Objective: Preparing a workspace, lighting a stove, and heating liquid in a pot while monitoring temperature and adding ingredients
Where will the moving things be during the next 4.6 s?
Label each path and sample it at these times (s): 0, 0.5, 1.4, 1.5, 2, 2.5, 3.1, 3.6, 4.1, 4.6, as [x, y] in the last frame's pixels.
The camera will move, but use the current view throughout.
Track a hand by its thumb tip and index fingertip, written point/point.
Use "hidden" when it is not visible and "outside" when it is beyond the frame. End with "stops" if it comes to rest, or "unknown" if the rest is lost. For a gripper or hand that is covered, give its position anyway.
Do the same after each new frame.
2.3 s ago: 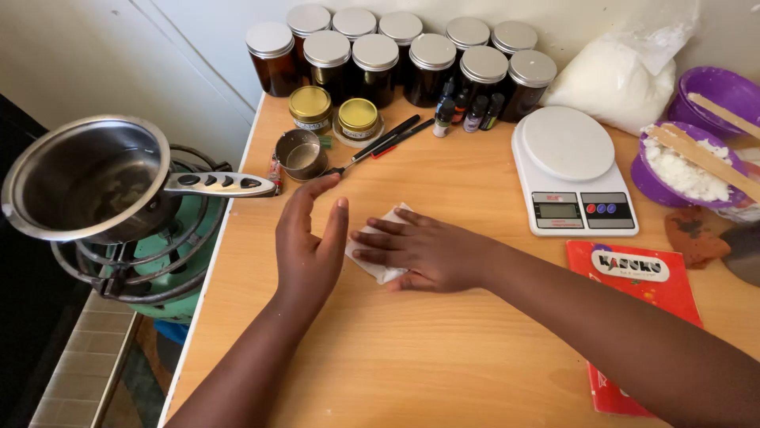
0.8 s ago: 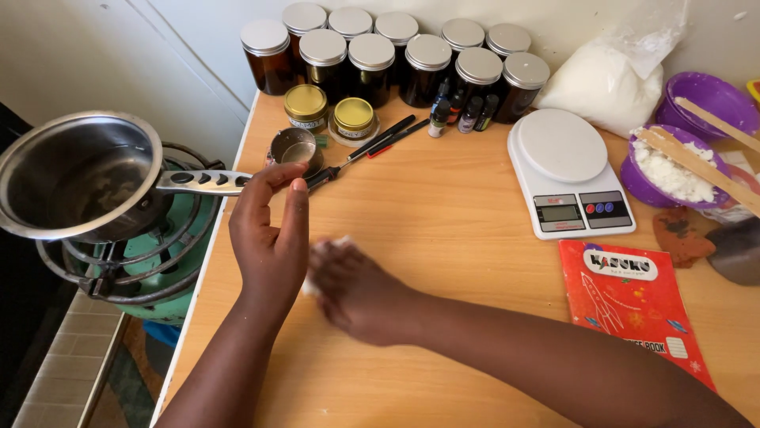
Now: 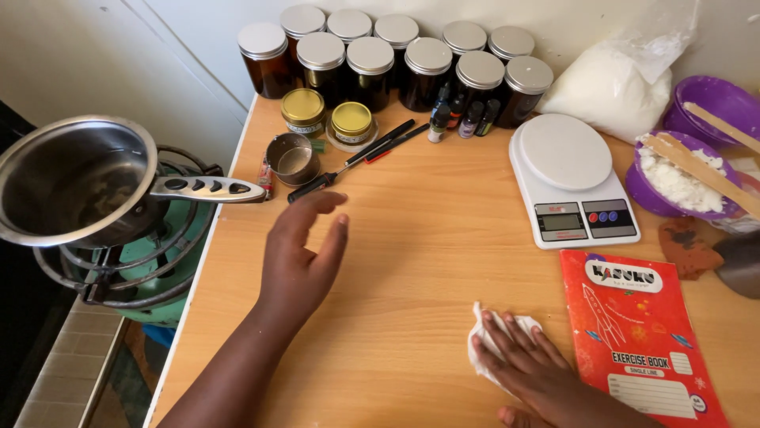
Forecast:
steel saucepan: [75, 183] [75, 183] [74, 182] [70, 181] [63, 168] [343, 204] [462, 201] stops
left hand: [342, 217]/[346, 202] [221, 187]/[139, 166] [180, 168]/[181, 168] [177, 169]/[182, 169] [188, 175]/[198, 185] [442, 410]/[469, 346] [392, 328]/[403, 290] [318, 220]/[318, 213] [337, 181]/[344, 160] [293, 140]/[284, 126]
right hand: [492, 422]/[473, 342] [419, 314]/[407, 306] [208, 193]/[204, 183] [197, 187]/[201, 193] [245, 190]/[217, 170] [512, 247]/[526, 242] [593, 285]/[591, 257] [602, 273]/[601, 239] [593, 275]/[596, 200] [541, 252]/[540, 210]

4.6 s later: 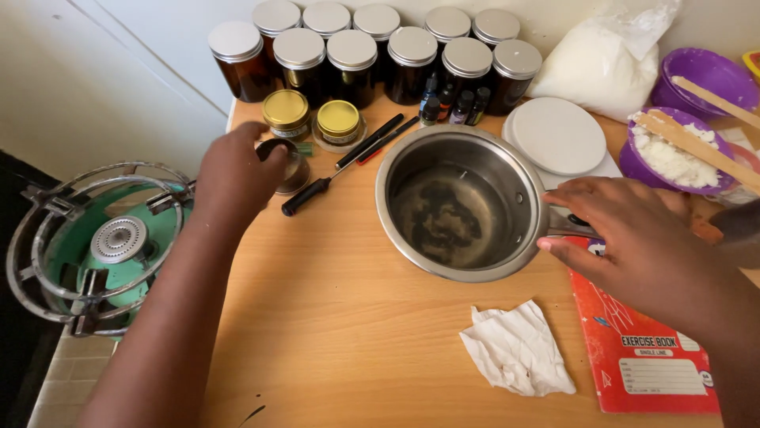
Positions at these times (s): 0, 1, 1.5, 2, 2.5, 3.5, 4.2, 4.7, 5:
green lighter: [304, 149] [284, 141] [227, 182] [141, 207] [116, 211] hidden hidden hidden hidden
small metal cup: [284, 165] [325, 182] stops
left hand: [279, 149]/[268, 133] [283, 149]/[283, 130] [213, 200]/[237, 197] [61, 316]/[51, 323] [176, 296]/[153, 325] [166, 302]/[166, 316] [176, 291]/[163, 312] [168, 288]/[160, 312] [173, 295]/[167, 314]
right hand: [547, 248]/[542, 203] [504, 253]/[494, 219] [241, 175]/[213, 181] [135, 207]/[145, 221] [107, 226]/[118, 210] [82, 225]/[132, 254] [107, 230]/[140, 247] [118, 238]/[141, 245] [114, 232]/[138, 246]

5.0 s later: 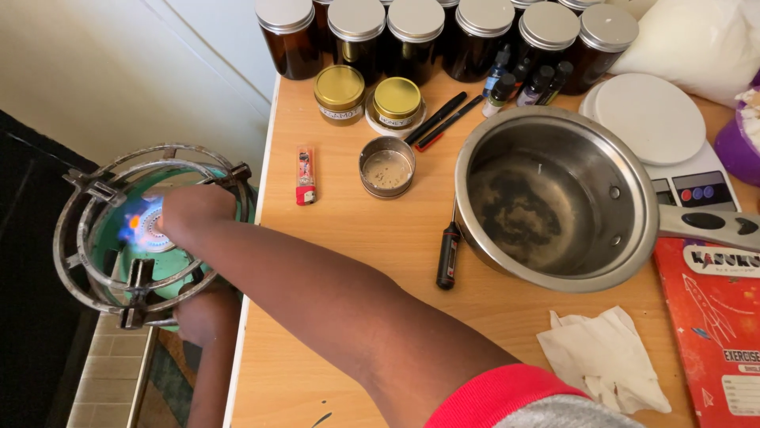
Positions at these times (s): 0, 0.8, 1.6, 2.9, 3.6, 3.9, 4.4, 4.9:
steel saucepan: [556, 197] [556, 197] [541, 191] [168, 193] [68, 202] [80, 205] stops
green lighter: hidden [360, 229] [422, 231] stops
left hand: [215, 281]/[209, 300] [207, 276]/[180, 290] [216, 279]/[205, 310] [399, 159]/[423, 160] [215, 165]/[233, 168] [216, 167]/[230, 167] [220, 168]/[223, 166] [205, 171]/[217, 174]
right hand: [161, 218]/[184, 233] [378, 256]/[359, 221] [691, 238]/[689, 220] [430, 188]/[402, 156] [253, 210]/[228, 187] [250, 209]/[224, 183] [260, 221]/[231, 166] [473, 260]/[450, 264]

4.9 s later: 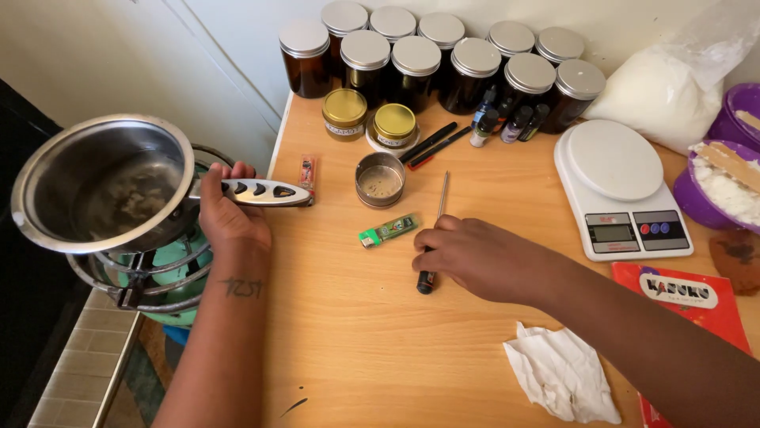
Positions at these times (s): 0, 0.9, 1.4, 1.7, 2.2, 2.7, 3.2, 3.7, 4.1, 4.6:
steel saucepan: [104, 184] [112, 187] [112, 187] [112, 187] [112, 187] [112, 187] [114, 183] [104, 181] [107, 171] [120, 168]
green lighter: [388, 231] [388, 231] [415, 230] [407, 203] [410, 206] [380, 176] stops
red lighter: [308, 176] [308, 176] [308, 176] [310, 174] [356, 170] stops
black digital probe thermometer: [430, 262] [538, 199] [538, 205] [537, 209] [526, 217] [523, 219] [495, 60] [259, 59] [186, 88] [184, 107]
left hand: [215, 168]/[225, 172] [386, 205]/[367, 175] [413, 254]/[407, 267] [364, 219]/[337, 189] [408, 230]/[408, 227] [411, 235]/[400, 208] [256, 173]/[230, 191] [226, 175]/[226, 196] [229, 182]/[228, 200] [230, 181]/[236, 196]
right hand: [449, 267]/[428, 270] [529, 213]/[537, 194] [527, 222]/[536, 199] [528, 228]/[535, 207] [515, 234]/[525, 217] [511, 239]/[518, 213] [488, 61]/[525, 36] [257, 51]/[275, 37] [199, 75]/[193, 69] [194, 97]/[186, 81]

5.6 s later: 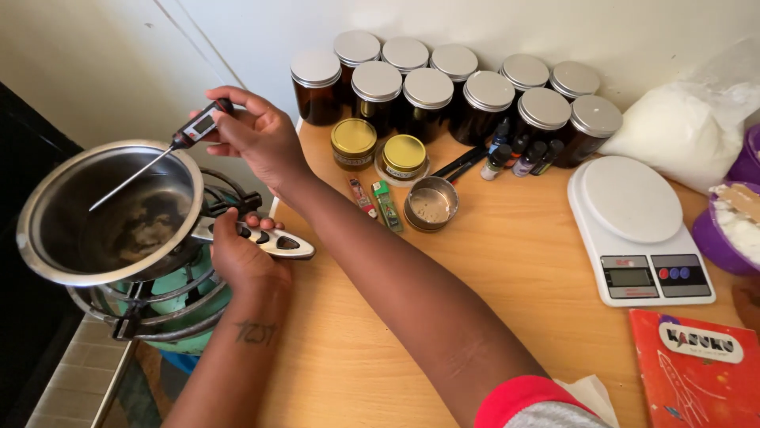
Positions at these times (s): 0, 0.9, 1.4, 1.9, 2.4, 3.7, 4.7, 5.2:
steel saucepan: [110, 213] [123, 202] [118, 205] [127, 205] [119, 207] [140, 205] [152, 205] [145, 206]
black digital probe thermometer: [201, 125] [191, 161] [196, 162] [192, 162] [188, 164] [193, 165] stops
right hand: [215, 112]/[208, 90] [203, 154]/[199, 128] [206, 155]/[203, 131] [200, 156]/[197, 127] [195, 157]/[191, 127] stops

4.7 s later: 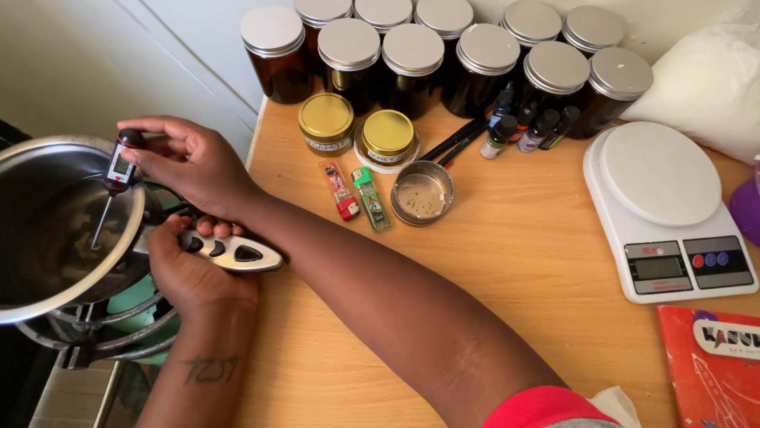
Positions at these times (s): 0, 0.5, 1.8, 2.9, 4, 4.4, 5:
left hand: [182, 219]/[183, 229] [185, 214]/[194, 231] [191, 213]/[203, 225] [186, 217]/[199, 230] [185, 208]/[193, 219] [185, 211]/[191, 217] [187, 212]/[190, 230]

